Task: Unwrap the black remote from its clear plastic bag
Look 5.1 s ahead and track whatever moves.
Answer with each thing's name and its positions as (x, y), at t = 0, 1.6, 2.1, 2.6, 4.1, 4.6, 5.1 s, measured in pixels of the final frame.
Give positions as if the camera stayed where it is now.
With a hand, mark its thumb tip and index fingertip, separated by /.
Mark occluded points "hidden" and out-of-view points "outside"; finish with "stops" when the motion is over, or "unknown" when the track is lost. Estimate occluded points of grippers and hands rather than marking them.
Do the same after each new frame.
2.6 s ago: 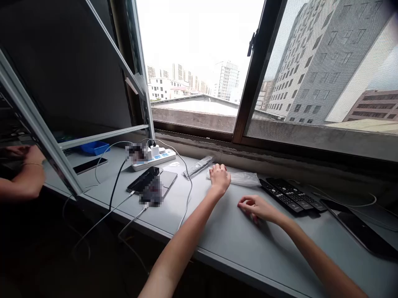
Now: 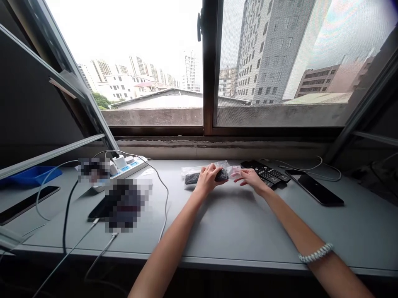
black remote control: (206, 177) (215, 169) (232, 164) hidden (254, 169) (253, 171) (246, 168)
clear plastic bag: (213, 176) (218, 169) (219, 167) (214, 168) (212, 173) (203, 174) (187, 173)
clear plastic bag: (202, 171) (202, 171) (202, 171) (202, 171) (202, 171) (200, 177) (186, 176)
left hand: (226, 180)/(223, 169) (214, 175)/(218, 165) (217, 174)/(219, 163) (213, 168)/(212, 170) (224, 179)/(215, 168) (213, 174)/(208, 166) (195, 169)/(188, 165)
right hand: (233, 169)/(230, 175) (235, 171)/(232, 171) (251, 158)/(247, 159) unknown

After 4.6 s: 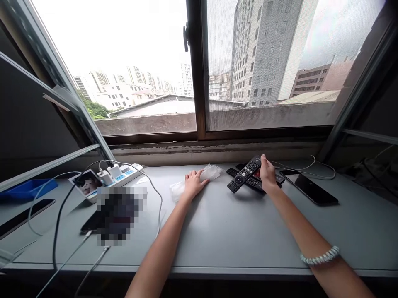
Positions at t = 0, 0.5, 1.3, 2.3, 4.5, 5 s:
black remote control: (244, 175) (239, 172) (233, 191) (239, 208) (244, 191) (239, 189)
clear plastic bag: (198, 180) (182, 180) (178, 187) (178, 187) (179, 188) (182, 188)
clear plastic bag: (193, 184) (180, 183) stops
left hand: (208, 179)/(203, 171) (190, 175)/(184, 171) (132, 212)/(136, 200) (91, 229)/(96, 217) (200, 180)/(194, 173) (201, 180)/(197, 172)
right hand: (262, 154)/(259, 165) (258, 156)/(254, 163) (238, 171)/(235, 177) (232, 181)/(228, 186) (241, 172)/(234, 175) (244, 173)/(241, 176)

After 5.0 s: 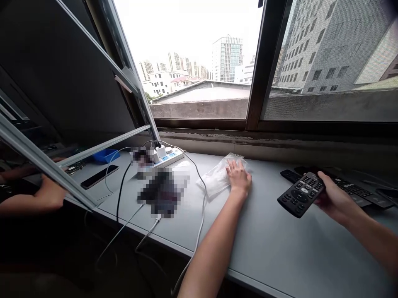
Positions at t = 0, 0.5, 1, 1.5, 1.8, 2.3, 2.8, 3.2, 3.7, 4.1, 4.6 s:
black remote control: (302, 195) (297, 187) (291, 159) (312, 152) (305, 155) (315, 155) (280, 171) (263, 202) (268, 214) (270, 211) (304, 153)
clear plastic bag: (224, 177) (225, 176) (225, 176) (227, 173) (226, 175) (232, 181) (238, 183) stops
left hand: (245, 172)/(240, 162) (244, 169)/(243, 171) (246, 169)/(248, 167) (256, 166)/(258, 161) (257, 169)/(256, 171) (274, 183)/(267, 171) (195, 190)/(195, 183) (155, 195)/(156, 186) (155, 188)/(156, 179) (212, 192)/(221, 193) (265, 189)/(260, 185)
right hand: (315, 176)/(308, 179) (317, 171)/(316, 182) (307, 174)/(300, 170) (318, 167)/(321, 153) (318, 171)/(318, 155) (324, 171)/(331, 156) (295, 183)/(287, 181) (279, 199)/(274, 203) (283, 204)/(273, 206) (290, 198)/(282, 203) (323, 167)/(308, 174)

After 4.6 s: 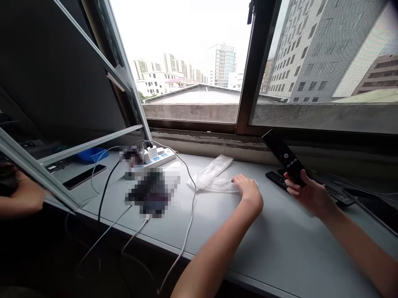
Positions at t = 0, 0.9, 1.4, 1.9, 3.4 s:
black remote control: (285, 157) (296, 158) (286, 165) stops
clear plastic bag: (225, 185) (237, 187) (235, 180) (235, 183) (227, 181)
left hand: (251, 190)/(247, 186) (254, 179)/(251, 179) (254, 176)/(251, 175) (261, 185)/(253, 174) (253, 177)/(250, 175)
right hand: (299, 170)/(288, 175) (311, 172)/(308, 160) (311, 174)/(293, 167) (314, 174)/(296, 166) (302, 172)/(297, 163)

